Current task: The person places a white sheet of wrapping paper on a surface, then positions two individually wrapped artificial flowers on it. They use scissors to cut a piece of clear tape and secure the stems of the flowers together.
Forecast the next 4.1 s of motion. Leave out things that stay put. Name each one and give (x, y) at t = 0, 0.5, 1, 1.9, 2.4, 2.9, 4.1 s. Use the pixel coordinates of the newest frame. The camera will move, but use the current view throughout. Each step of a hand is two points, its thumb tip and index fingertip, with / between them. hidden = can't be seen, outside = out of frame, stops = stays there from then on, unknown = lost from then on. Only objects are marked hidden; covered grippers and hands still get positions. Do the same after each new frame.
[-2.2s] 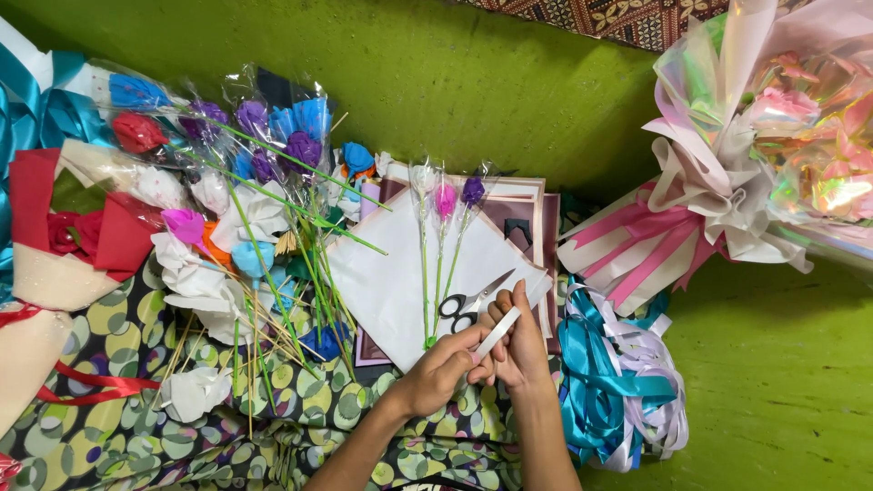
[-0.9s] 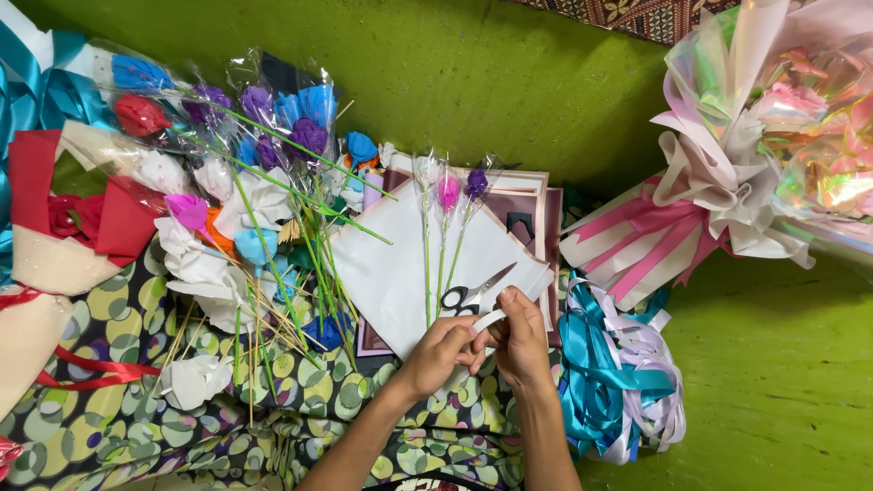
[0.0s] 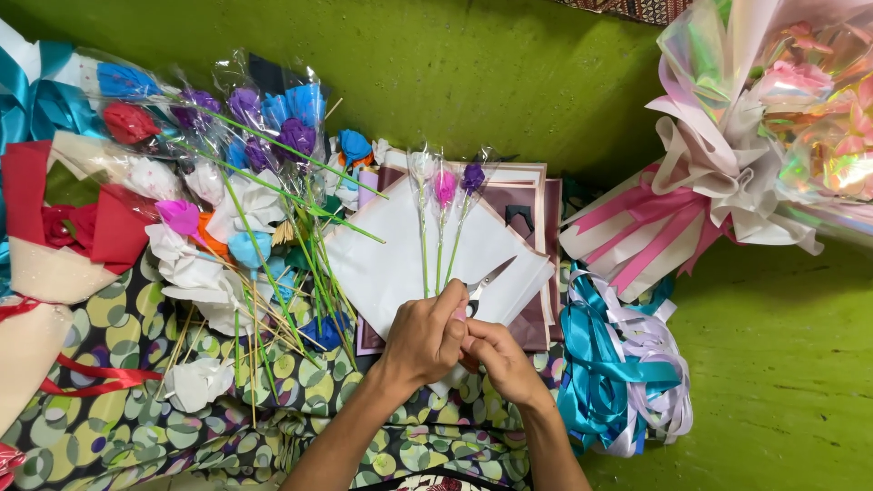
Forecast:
roll of clear tape: (464, 336) (460, 339) (457, 342) (481, 304) (498, 311) (498, 336) (494, 348)
left hand: (462, 317)/(461, 317) (471, 318)/(463, 321) (452, 296)/(455, 311) (462, 315)/(463, 311) (442, 299)/(446, 305) (435, 307)/(440, 311) (450, 347)/(443, 346)
right hand: (463, 337)/(460, 358) (471, 347)/(461, 363) (457, 360)/(449, 364) (463, 337)/(455, 311) (489, 309)/(513, 324) (503, 330)/(515, 342) (467, 307)/(451, 293)

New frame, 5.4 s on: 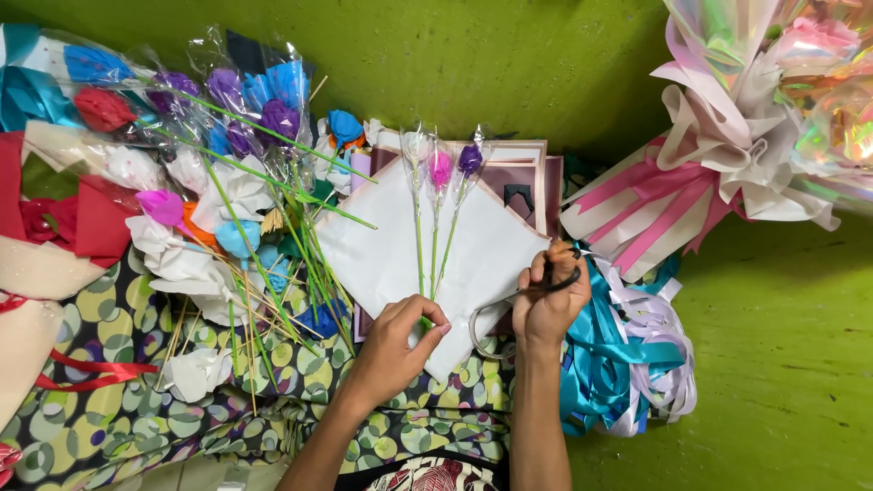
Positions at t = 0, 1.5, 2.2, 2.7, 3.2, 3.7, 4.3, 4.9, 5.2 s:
black-handled scissors: (535, 289) (519, 284) (522, 288) (526, 283) (542, 283) (552, 263) (557, 252) stops
left hand: (445, 329)/(440, 328) (443, 327)/(442, 324) (436, 316)/(431, 317) (445, 316)/(438, 317) (452, 318)/(444, 317) (451, 322)/(449, 318) (443, 323)/(440, 318) (437, 316)/(426, 312) (440, 317)/(429, 311)
right hand: (570, 257)/(554, 261) (555, 276)/(530, 278) (527, 258)/(501, 276) (596, 272)/(548, 255) (590, 267)/(581, 247) (586, 252)/(547, 298) (584, 254)/(596, 268) (459, 321)/(458, 307) (451, 318)/(448, 318)

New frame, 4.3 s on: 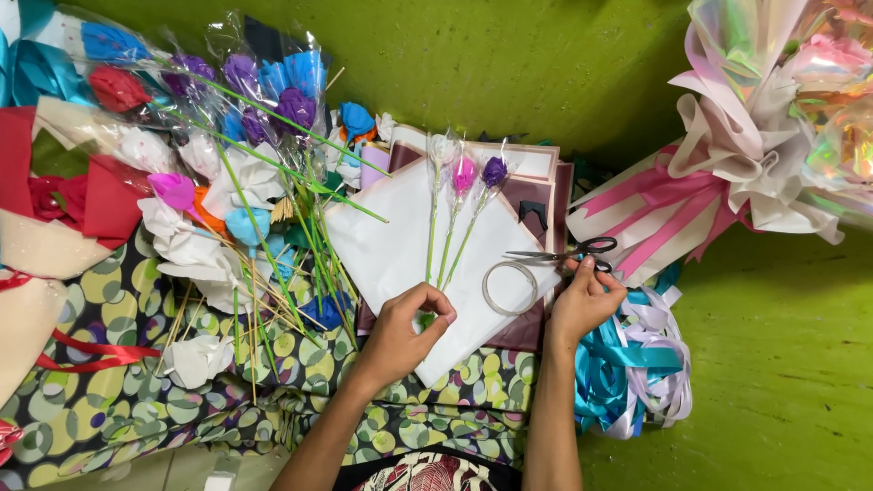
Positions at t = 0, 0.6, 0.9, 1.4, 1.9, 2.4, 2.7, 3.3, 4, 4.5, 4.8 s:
bunch of three wrapped flowers: (453, 221) (453, 221) (453, 221) (453, 221) (460, 228) (459, 225) (469, 227) (474, 231) (481, 235) (486, 236) (493, 239)
white wrapping paper sheet: (435, 259) (435, 259) (435, 259) (435, 259) (445, 262) (441, 260) (442, 258) (450, 266) stops
left hand: (448, 320)/(446, 315) (444, 313)/(433, 308) (446, 314)/(435, 307) (437, 304)/(429, 284) (433, 316)/(437, 305) (414, 322)/(410, 311) (403, 310)/(397, 293) (431, 323)/(408, 304) (394, 290)/(394, 294) (443, 311)/(427, 289) (443, 318)/(431, 291)
right hand: (589, 258)/(600, 273) (465, 319)/(465, 304) (457, 315)/(454, 315) (472, 284)/(465, 296) (444, 280)/(477, 263) (433, 268)/(474, 248) (454, 282)/(480, 252) (470, 286)/(495, 260) (475, 291)/(500, 267) (474, 297)/(504, 265) (570, 296)/(605, 275)

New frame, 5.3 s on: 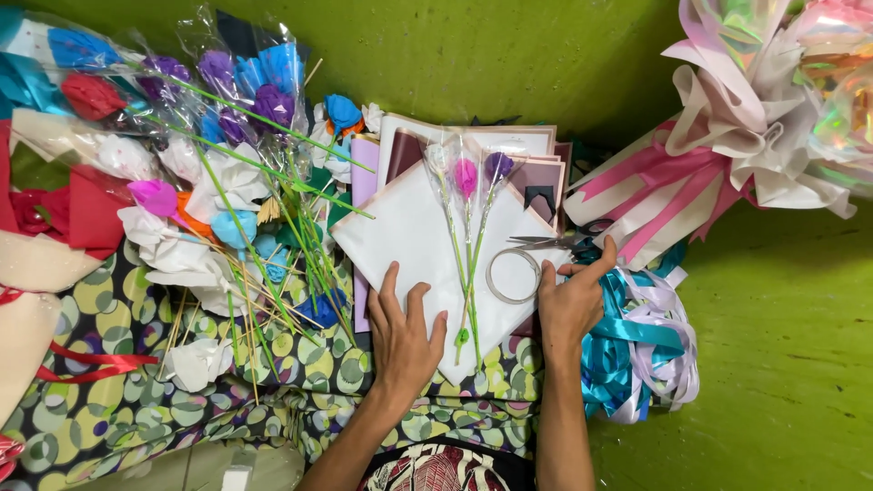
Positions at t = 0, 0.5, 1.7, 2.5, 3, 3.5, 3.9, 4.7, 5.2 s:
white wrapping paper sheet: (449, 259) (450, 261) (459, 266) stops
left hand: (439, 314)/(425, 288) (440, 317)/(426, 292) (443, 321)/(427, 296) (396, 283)/(412, 279) (403, 291)/(410, 291) (416, 296)/(413, 290) (420, 299)/(417, 290) (457, 295)/(464, 289) (453, 296)/(457, 292)
right hand: (550, 270)/(611, 240) (562, 271)/(608, 259) (578, 265)/(612, 265) (579, 288)/(602, 278) (518, 300)/(547, 298) (466, 291)/(492, 273) (461, 285)/(490, 270) (463, 316)/(473, 306) (473, 304)/(474, 302)

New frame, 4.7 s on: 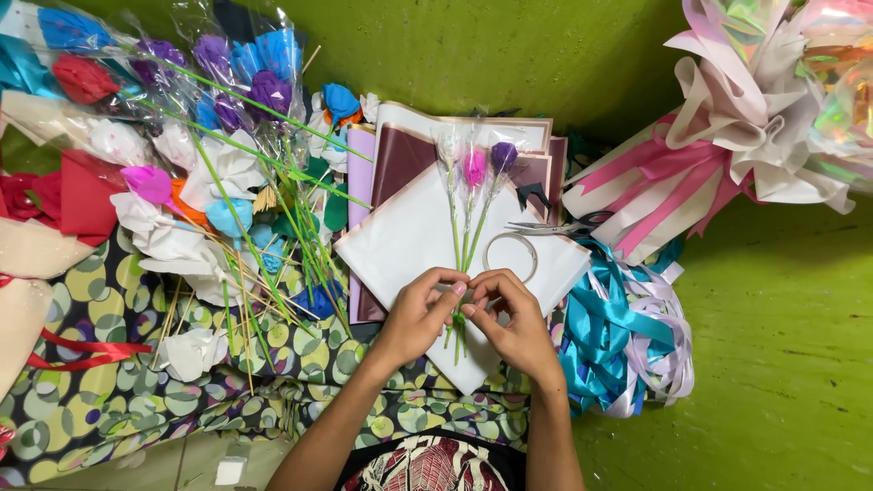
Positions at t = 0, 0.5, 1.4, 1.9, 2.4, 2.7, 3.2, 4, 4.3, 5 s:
left hand: (456, 288)/(463, 282) (452, 289)/(456, 285) (447, 284)/(446, 287) (448, 286)/(442, 289) (436, 281)/(429, 273) (438, 280)/(431, 274) (437, 280)/(430, 274) (441, 294)/(452, 289) (445, 291)/(455, 280) (507, 292)/(506, 292)
right hand: (462, 309)/(473, 300) (472, 297)/(473, 295) (477, 283)/(487, 278) (479, 283)/(486, 277) (477, 283)/(487, 274) (484, 280)/(487, 267) (480, 283)/(502, 267) (498, 294)/(509, 277) (558, 263)/(568, 251) (566, 238)/(565, 236)

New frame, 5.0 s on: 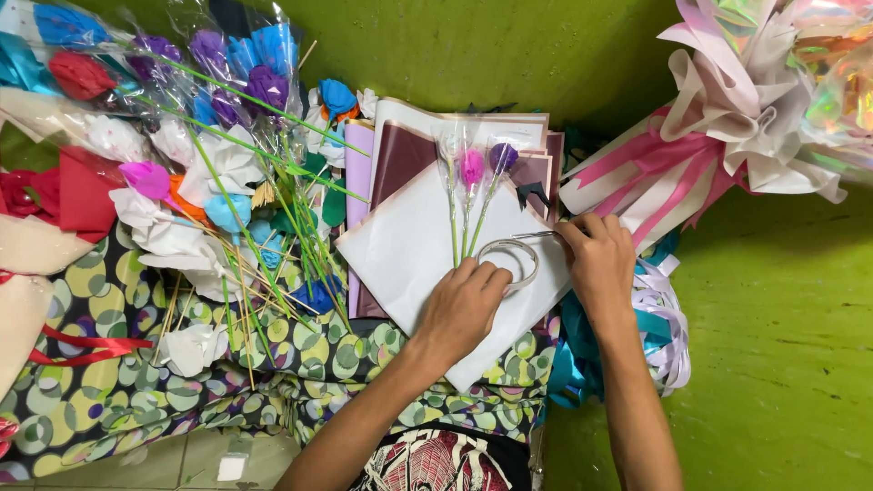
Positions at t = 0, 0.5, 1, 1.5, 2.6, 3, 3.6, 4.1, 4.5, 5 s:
roll of clear tape: (507, 266) (474, 281) (492, 304) (493, 332) (515, 315) (534, 292) (527, 290) (519, 288) (518, 283) (517, 280)
left hand: (502, 288)/(501, 288) (455, 309)/(451, 307) (478, 345)/(481, 336) (490, 327)/(505, 314) (427, 290)/(434, 291) (420, 290)/(425, 290) (432, 283)/(418, 275) (430, 286)/(417, 284) (439, 297)/(446, 299) (438, 298)/(450, 294)
right hand: (561, 233)/(560, 232) (561, 225)/(563, 218) (504, 286)/(494, 279) (470, 299)/(463, 300) (537, 347)/(554, 303) (528, 295)/(550, 285) (499, 287)/(514, 280) (492, 286)/(503, 276) stops

